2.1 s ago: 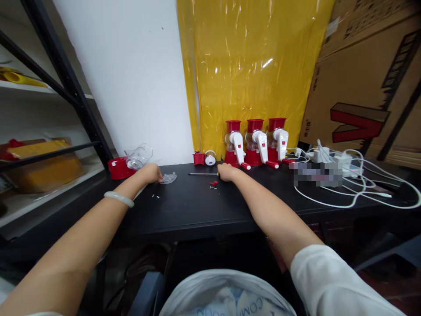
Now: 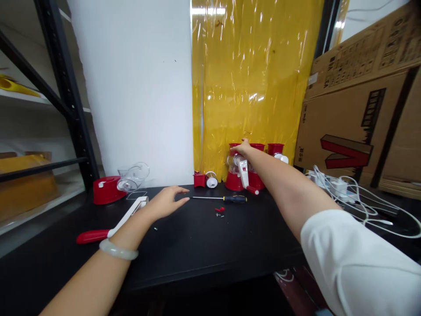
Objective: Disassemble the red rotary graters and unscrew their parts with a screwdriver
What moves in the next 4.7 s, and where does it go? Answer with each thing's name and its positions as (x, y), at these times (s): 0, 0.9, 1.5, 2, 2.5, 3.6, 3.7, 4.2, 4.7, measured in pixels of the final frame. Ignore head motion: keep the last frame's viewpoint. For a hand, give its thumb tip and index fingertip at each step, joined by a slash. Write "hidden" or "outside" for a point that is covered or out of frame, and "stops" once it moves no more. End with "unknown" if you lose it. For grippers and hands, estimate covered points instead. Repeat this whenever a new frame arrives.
red grater base: (234, 182) (235, 181) (229, 170) (199, 193) (198, 198) (223, 188) (223, 189) (224, 195) (224, 195)
clear grater housing: (233, 162) (235, 160) (230, 145) (200, 162) (198, 168) (227, 163) (228, 164) (228, 168) (228, 170)
white crank with red grip: (244, 174) (247, 176) (231, 164) (183, 193) (176, 198) (201, 177) (202, 178) (202, 183) (202, 185)
red food pusher: (236, 147) (240, 146) (234, 126) (197, 141) (194, 149) (226, 148) (226, 149) (226, 153) (228, 153)
metal grating drum: hidden hidden hidden hidden (199, 166) (227, 163) (227, 164) (226, 168) (227, 169)
black and yellow screwdriver: (224, 198) (224, 198) (224, 198) (224, 198) (224, 198) (261, 197) (263, 198) (274, 194) (274, 194)
left hand: (189, 198)/(189, 193) (186, 193)/(187, 188) (191, 188)/(190, 182) (209, 175)/(190, 151) (200, 172)/(185, 163) (220, 165)/(213, 157) (220, 166)/(213, 158) (224, 169)/(215, 162) (222, 170)/(216, 164)
right hand: (231, 149)/(243, 139) (235, 148)/(241, 144) (225, 128)/(242, 120) (187, 137)/(208, 135) (186, 149)/(203, 141) (261, 201)/(267, 198) (255, 194)/(262, 193) (231, 148)/(234, 140) (224, 147)/(228, 143)

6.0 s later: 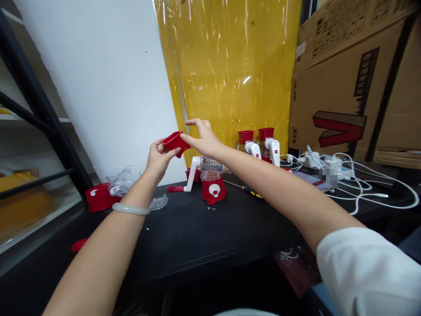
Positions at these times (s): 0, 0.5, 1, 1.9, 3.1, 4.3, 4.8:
red food pusher: (176, 143) (185, 174) (192, 178) (195, 179) stops
left hand: (181, 150)/(171, 140) (188, 180)/(184, 173) (184, 186)/(187, 182) (188, 182)/(189, 177) (196, 156)/(197, 163) stops
right hand: (182, 136)/(186, 125) (221, 155)/(224, 153) (221, 155)/(224, 155) (221, 156)/(225, 154) (216, 166)/(219, 149) stops

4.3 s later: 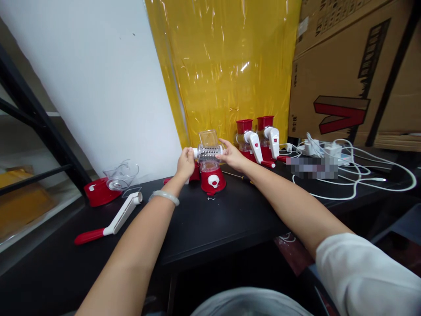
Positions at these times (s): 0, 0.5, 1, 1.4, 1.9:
white crank with red grip: (187, 169) (188, 167) (145, 165) (154, 167) (185, 189)
left hand: (191, 147)/(193, 155) (191, 147)/(193, 155) (138, 142)/(151, 154) (137, 139)/(154, 153) (196, 177)/(194, 172)
right hand: (214, 157)/(218, 140) (212, 157)/(218, 139) (221, 149)/(227, 136) (218, 154)/(224, 137) (218, 155)/(225, 138)

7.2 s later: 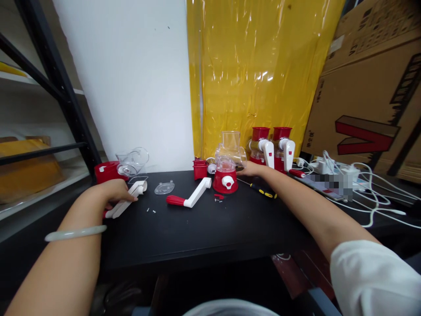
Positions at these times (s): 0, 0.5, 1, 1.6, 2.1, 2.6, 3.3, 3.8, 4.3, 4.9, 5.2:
white crank with red grip: (120, 202) (121, 203) (121, 204) (119, 203) (119, 204) (119, 203) (117, 205) (116, 208) stops
white crank cover strip: (127, 205) (127, 205) (127, 205) (129, 204) (127, 206) (122, 207) (121, 210) (121, 211) (126, 204) hidden hidden
left hand: (135, 199)/(129, 199) (137, 200)/(129, 200) (138, 198)/(129, 197) (137, 196)/(131, 195) (139, 198)/(127, 184) (133, 202)/(131, 199) (135, 202)/(127, 199) (137, 203)/(126, 199) (148, 171)/(132, 168) (231, 177)/(220, 177) (231, 177)/(217, 177)
right hand: (234, 176)/(229, 167) (243, 164)/(240, 157) (250, 161)/(247, 151) (248, 163)/(244, 152) (247, 165)/(242, 154) (245, 165)/(241, 155) (245, 166)/(241, 156) (247, 167)/(240, 157) (246, 170)/(241, 152) (215, 133)/(221, 128) (221, 135)/(224, 132)

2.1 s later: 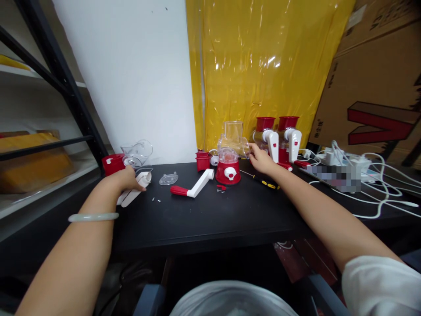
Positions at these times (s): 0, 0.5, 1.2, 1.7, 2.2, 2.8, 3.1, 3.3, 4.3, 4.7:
left hand: (144, 188)/(133, 175) (138, 192)/(137, 189) (141, 192)/(133, 189) (143, 193)/(132, 189) (151, 162)/(136, 159) (233, 167)/(222, 168) (234, 168)/(219, 167) (234, 167)/(220, 168) (232, 166)/(218, 171) (232, 166)/(217, 170)
right hand: (249, 156)/(245, 145) (248, 156)/(244, 146) (248, 157)/(243, 147) (250, 158)/(243, 148) (248, 161)/(244, 142) (216, 123)/(224, 118) (223, 125)/(226, 122) (222, 125)/(226, 122) (222, 130)/(220, 120) (231, 127)/(234, 111)

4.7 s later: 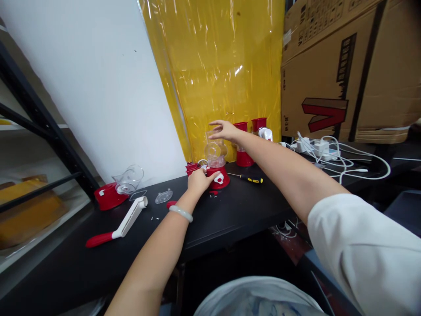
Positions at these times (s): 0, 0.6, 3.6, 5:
red grater base: (218, 179) (217, 176) (94, 215) (96, 213)
clear grater housing: (215, 149) (238, 155) (230, 170) (210, 162)
left hand: (219, 172)/(207, 179) (226, 184)/(215, 161) (97, 199)/(88, 185) (215, 167)/(203, 161)
right hand: (210, 139)/(210, 125) (237, 135)/(240, 127) (229, 157)/(227, 145) (243, 183)/(241, 178)

